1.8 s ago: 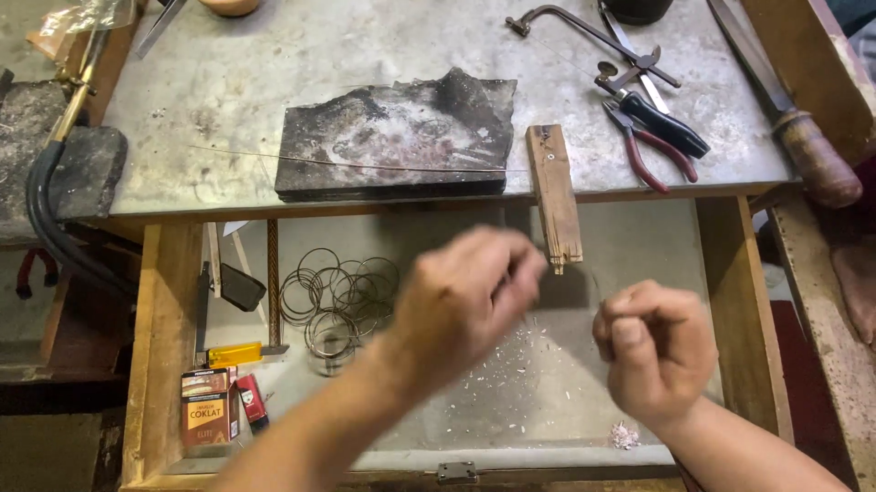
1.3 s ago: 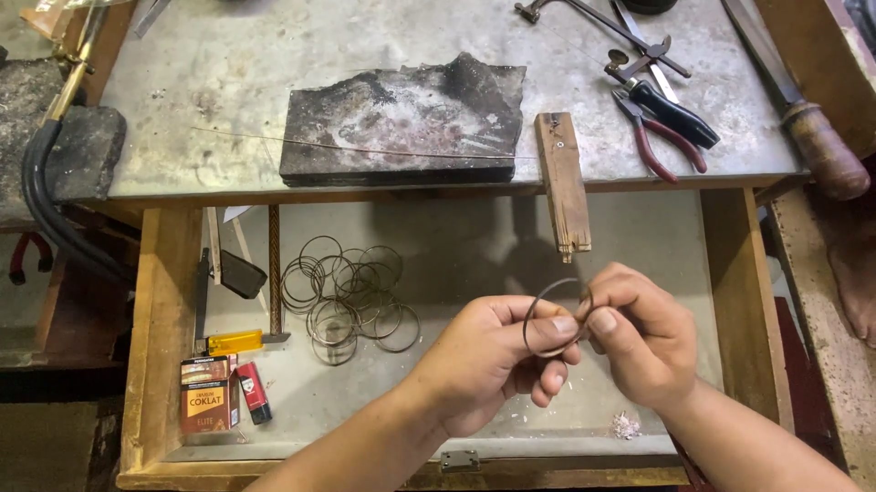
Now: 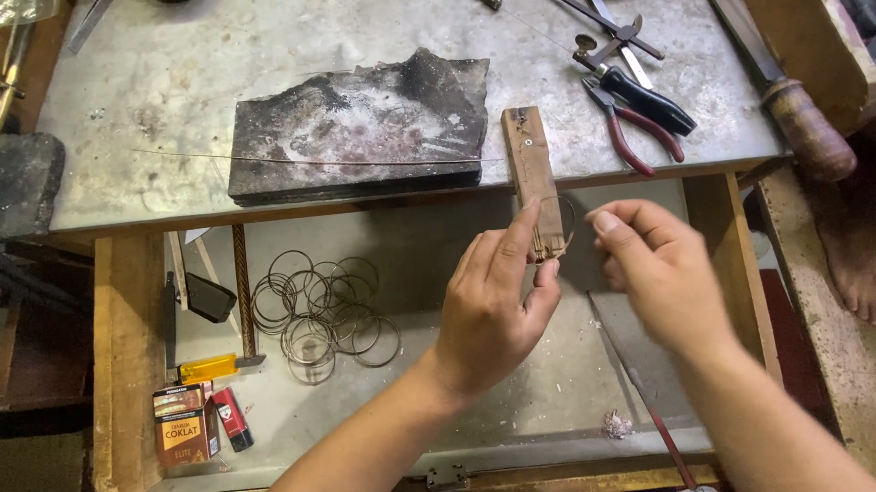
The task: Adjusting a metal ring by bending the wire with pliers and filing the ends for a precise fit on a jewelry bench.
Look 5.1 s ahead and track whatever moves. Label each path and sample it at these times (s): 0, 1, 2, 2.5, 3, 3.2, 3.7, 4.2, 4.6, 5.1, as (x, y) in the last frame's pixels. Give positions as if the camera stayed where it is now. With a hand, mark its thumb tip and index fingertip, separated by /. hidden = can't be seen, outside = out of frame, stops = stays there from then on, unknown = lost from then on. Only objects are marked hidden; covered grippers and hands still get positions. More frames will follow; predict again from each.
slim pointed metal file: (638, 387) (601, 315) (593, 297) (589, 282) (583, 263) (587, 289) (582, 278) (574, 253) (580, 272) (582, 266)
right hand: (600, 232)/(588, 242) (604, 347)/(593, 300) (602, 331)/(588, 286) (601, 320)/(584, 274) (599, 312)/(584, 267) (596, 323)/(583, 279) (595, 314)/(581, 270) (596, 301)/(577, 256) (594, 311)/(580, 267) (598, 302)/(581, 258)

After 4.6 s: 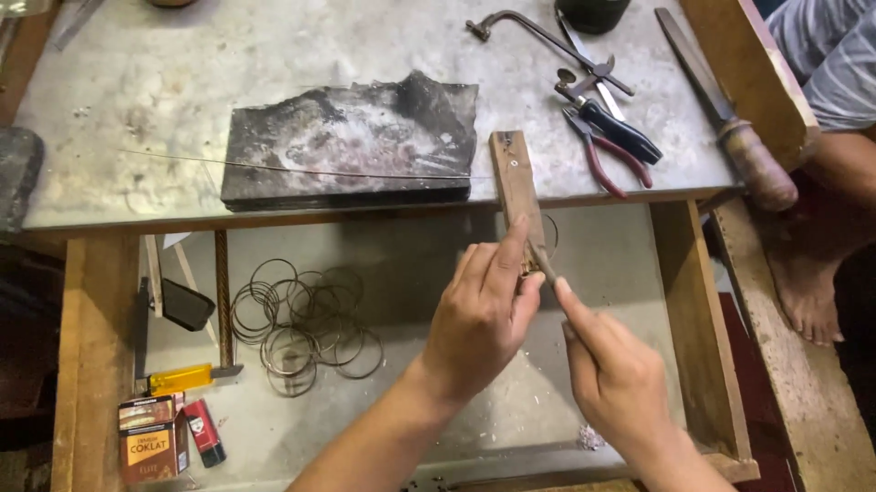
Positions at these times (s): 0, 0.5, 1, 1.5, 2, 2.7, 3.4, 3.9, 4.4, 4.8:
thin metal wire ring: (531, 241) (528, 246) (527, 242) (528, 240) (526, 239) (531, 242) (529, 241) (541, 264) (537, 272) (577, 295)
slim pointed metal file: (561, 288) (564, 283) (564, 275) (563, 272) (559, 269) (562, 291) (559, 270) (631, 284) (614, 260) (632, 270)
left hand: (537, 276)/(523, 223) (537, 273)/(521, 222) (537, 274)/(523, 221) (537, 274)/(523, 220) (537, 274)/(522, 221) (537, 274)/(523, 221) (534, 274)/(522, 221) (553, 304)/(511, 236) (549, 320)/(506, 251) (548, 329)/(545, 316)
right hand: (573, 326)/(561, 284) (577, 317)/(563, 276) (575, 314)/(561, 272) (575, 312)/(561, 271) (573, 311)/(561, 267) (575, 324)/(561, 282) (575, 312)/(561, 273) (607, 295)/(586, 286) (583, 282)/(571, 290) (588, 292)/(580, 289)

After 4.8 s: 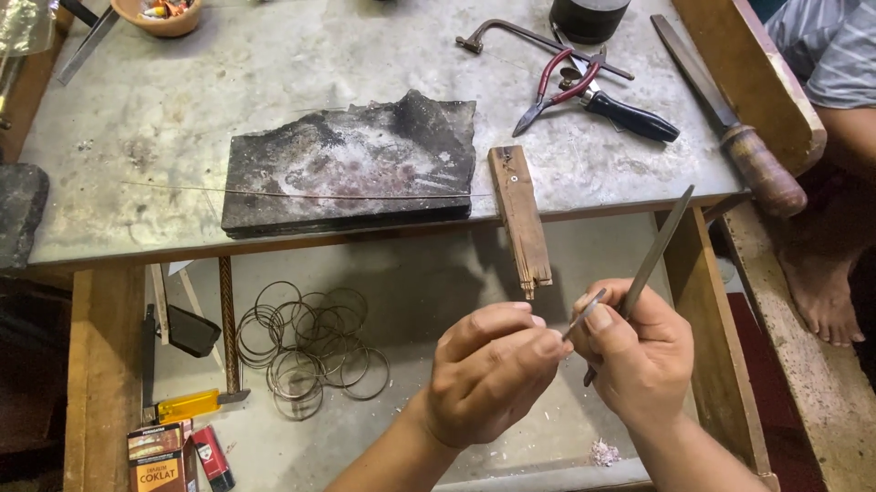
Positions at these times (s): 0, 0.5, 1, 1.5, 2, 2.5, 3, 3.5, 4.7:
thin metal wire ring: (583, 314) (556, 261) (562, 264) (559, 267) (558, 262) (533, 271) (539, 287) (555, 288) (549, 307)
slim pointed metal file: (639, 284) (628, 310) (567, 300) (568, 303) (589, 305) (612, 302) (635, 282) (654, 311) (657, 313)
left hand: (554, 353)/(550, 342) (546, 296)/(541, 268) (542, 299)/(554, 280) (543, 298)/(552, 279) (543, 294)/(548, 274) (541, 307)/(507, 266) (549, 332)/(498, 265) (547, 332)/(498, 268) (563, 356)/(513, 304)
right hand: (594, 308)/(586, 305) (632, 329)/(626, 305) (577, 316)/(571, 304) (578, 314)/(571, 304) (587, 315)/(580, 306) (614, 313)/(609, 300) (581, 299)/(567, 310) (590, 312)/(573, 314) (589, 322)/(573, 331)

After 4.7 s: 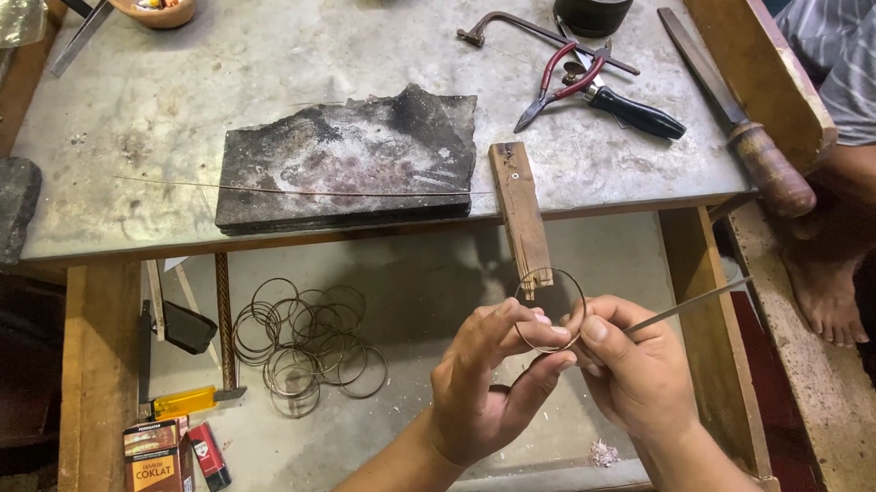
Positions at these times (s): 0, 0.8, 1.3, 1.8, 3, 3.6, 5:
thin metal wire ring: (550, 309) (551, 296) (536, 255) (534, 257) (533, 257) (533, 257) (540, 351)
slim pointed metal file: (661, 316) (651, 307) (610, 272) (591, 334) (575, 306) (573, 302) (606, 297)
left hand: (565, 360)/(513, 307) (557, 338)/(528, 277) (542, 290)/(513, 236) (541, 292)/(509, 239) (541, 291)/(515, 240) (541, 289)/(517, 240) (546, 326)/(516, 274)
right hand: (592, 324)/(574, 332) (587, 314)/(571, 323) (604, 281)/(582, 263) (603, 360)/(586, 309) (595, 343)/(573, 297) (590, 338)/(572, 288) (558, 324)/(554, 327)

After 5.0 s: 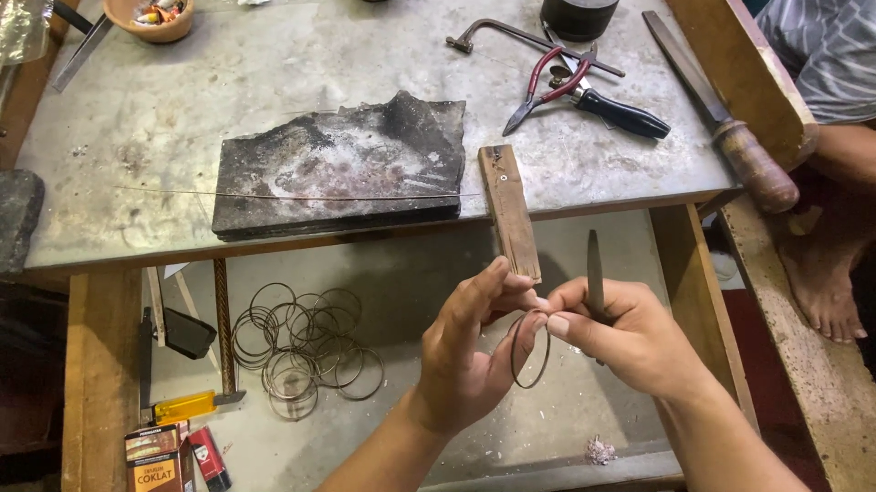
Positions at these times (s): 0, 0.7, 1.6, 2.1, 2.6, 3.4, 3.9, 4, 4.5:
thin metal wire ring: (530, 347) (526, 266) (521, 259) stops
slim pointed metal file: (595, 294) (594, 272) (587, 293) (556, 294) (566, 316) (555, 293) (556, 292) (552, 291) (548, 281)
left hand: (535, 322)/(502, 271) (525, 299)/(496, 249) (529, 294)/(497, 244) (526, 290)/(508, 246) (526, 290)/(510, 245) stops
right hand: (549, 321)/(545, 325) (556, 273)/(552, 278) (591, 321)/(588, 282) (576, 329)/(558, 290) (582, 341)/(562, 302) (574, 322)/(555, 285) (572, 324)/(556, 289) (569, 319)/(553, 284) (570, 316)/(551, 280)

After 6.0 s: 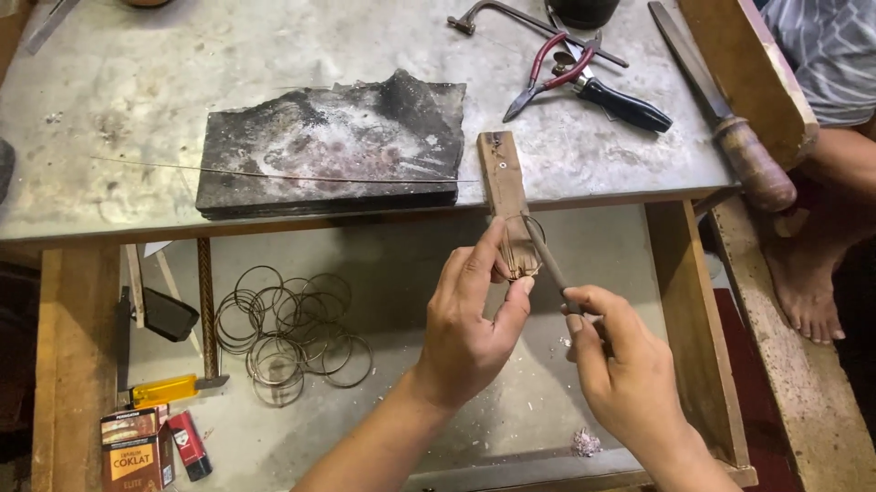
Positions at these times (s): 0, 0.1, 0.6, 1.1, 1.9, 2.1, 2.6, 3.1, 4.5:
slim pointed metal file: (565, 291) (565, 292) (577, 311) (569, 312) (563, 294) (561, 286) (562, 286) (560, 287) (551, 282)
right hand: (579, 325)/(572, 297) (583, 329)/(572, 296) (589, 346)/(581, 308) (583, 342)/(571, 306) (577, 325)/(562, 287) (576, 321)/(564, 285) (575, 321)/(564, 284) (571, 321)/(559, 281) (564, 312)/(551, 275)

